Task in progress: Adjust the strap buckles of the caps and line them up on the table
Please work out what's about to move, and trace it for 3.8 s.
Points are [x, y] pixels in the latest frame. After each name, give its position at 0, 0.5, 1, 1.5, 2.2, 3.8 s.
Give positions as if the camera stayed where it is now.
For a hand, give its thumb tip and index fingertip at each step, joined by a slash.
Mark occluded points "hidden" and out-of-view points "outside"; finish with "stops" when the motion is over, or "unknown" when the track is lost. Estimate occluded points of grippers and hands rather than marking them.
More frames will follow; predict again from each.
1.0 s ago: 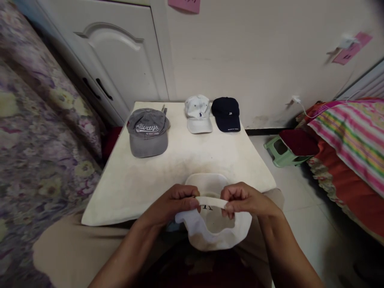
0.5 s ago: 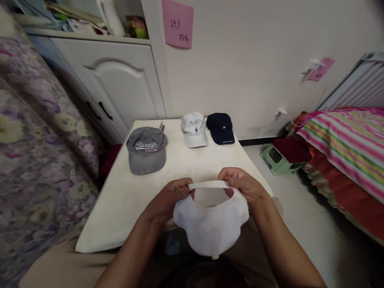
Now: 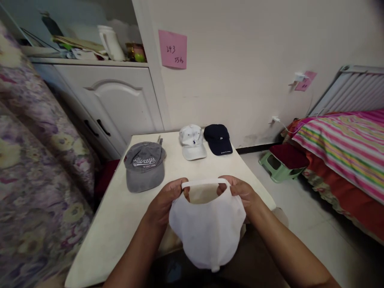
white CK cap: [208, 226] [202, 220] [199, 199] [199, 189] [199, 191] [209, 210]
left hand: [183, 187]/[185, 192] [179, 186]/[181, 187] [176, 178]/[178, 172] [171, 174]/[178, 170] [173, 175]/[174, 170] [190, 194]/[183, 183]
right hand: [231, 193]/[222, 190] [222, 184]/[214, 181] [224, 172]/[219, 170] [221, 165]/[218, 161] [217, 170]/[214, 164] [230, 209]/[221, 198]

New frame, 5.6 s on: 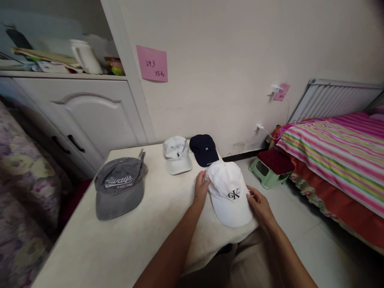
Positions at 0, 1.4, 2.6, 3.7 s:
white CK cap: [229, 192] [229, 198] [225, 203] [225, 203]
gray Always cap: [121, 186] [121, 186] [121, 186] [112, 174]
left hand: [211, 179]/[207, 171] [212, 227]/[212, 214] [113, 230]/[110, 226] [103, 198]/[98, 190]
right hand: [247, 194]/[246, 186] [243, 218]/[241, 212] [180, 235]/[177, 235] [178, 236]/[176, 236]

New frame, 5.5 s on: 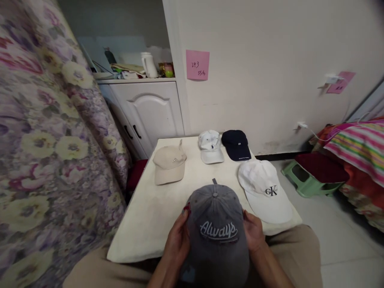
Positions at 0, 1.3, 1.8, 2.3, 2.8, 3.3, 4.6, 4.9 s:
gray Always cap: [216, 232] [214, 224] [200, 233] [194, 238] [197, 225] [202, 231] [218, 260] [211, 221]
left hand: [190, 211]/[193, 206] [185, 208]/[188, 214] [169, 198]/[170, 197] [163, 195]/[167, 197] unknown
right hand: [242, 209]/[231, 210] [242, 201]/[232, 194] [243, 241]/[221, 221] [218, 284]/[200, 237] [231, 246]/[227, 250] [236, 216]/[222, 209] [241, 234]/[232, 230] [230, 174]/[227, 181]

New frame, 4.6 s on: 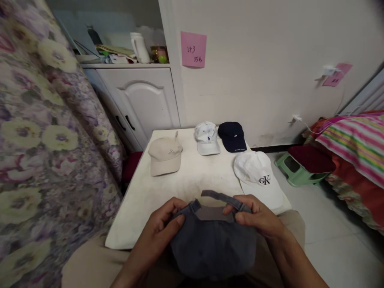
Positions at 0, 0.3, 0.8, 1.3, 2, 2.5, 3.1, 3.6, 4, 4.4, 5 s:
gray Always cap: [213, 242] [207, 208] [202, 199] [202, 217] [203, 227] [204, 224] stops
left hand: [186, 214]/[188, 218] [188, 180]/[185, 183] [183, 186]/[184, 188] [200, 205]/[200, 207] [204, 210]/[202, 219] [206, 211]/[208, 218] [200, 204]/[199, 217] [197, 204]/[199, 216] [197, 206]/[199, 219] [197, 206]/[196, 220] [199, 208]/[196, 223]
right hand: [236, 219]/[226, 215] [226, 163]/[223, 171] [225, 181]/[222, 183] [215, 203]/[214, 204] [204, 217]/[206, 212] [207, 208]/[212, 214] [218, 195]/[213, 204] [217, 195]/[214, 200] [208, 198]/[210, 209] [205, 203]/[210, 213] [206, 209]/[212, 216]

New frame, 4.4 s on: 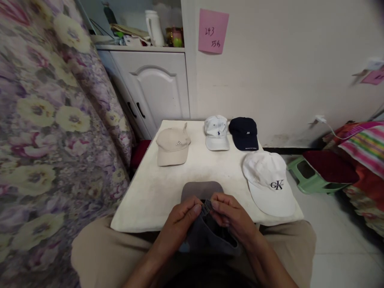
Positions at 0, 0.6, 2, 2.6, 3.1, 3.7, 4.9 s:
left hand: [202, 204]/[200, 218] [204, 207]/[199, 221] [207, 211]/[206, 225] [207, 210]/[207, 223] [206, 208]/[202, 221] [196, 200]/[200, 210] [201, 208]/[194, 221]
right hand: [211, 202]/[215, 213] [211, 209]/[217, 217] [209, 211]/[210, 209] [208, 211]/[207, 210] [205, 216]/[206, 209] [206, 218]/[207, 208] [208, 219]/[209, 210]

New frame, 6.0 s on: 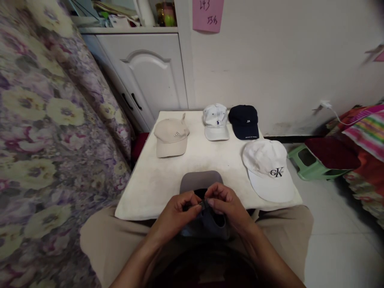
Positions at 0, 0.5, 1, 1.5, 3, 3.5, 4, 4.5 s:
left hand: [202, 206]/[196, 215] [200, 204]/[190, 210] [204, 201]/[194, 206] [207, 203]/[197, 208] [208, 204]/[198, 204] [208, 203]/[198, 205] [211, 207]/[201, 207] [208, 197]/[206, 202]
right hand: [207, 201]/[208, 197] [218, 210]/[211, 202] [219, 226]/[209, 212] [209, 206]/[210, 199] [210, 205]/[209, 199] [213, 199]/[209, 196] [213, 197]/[211, 195] [212, 197]/[214, 193]

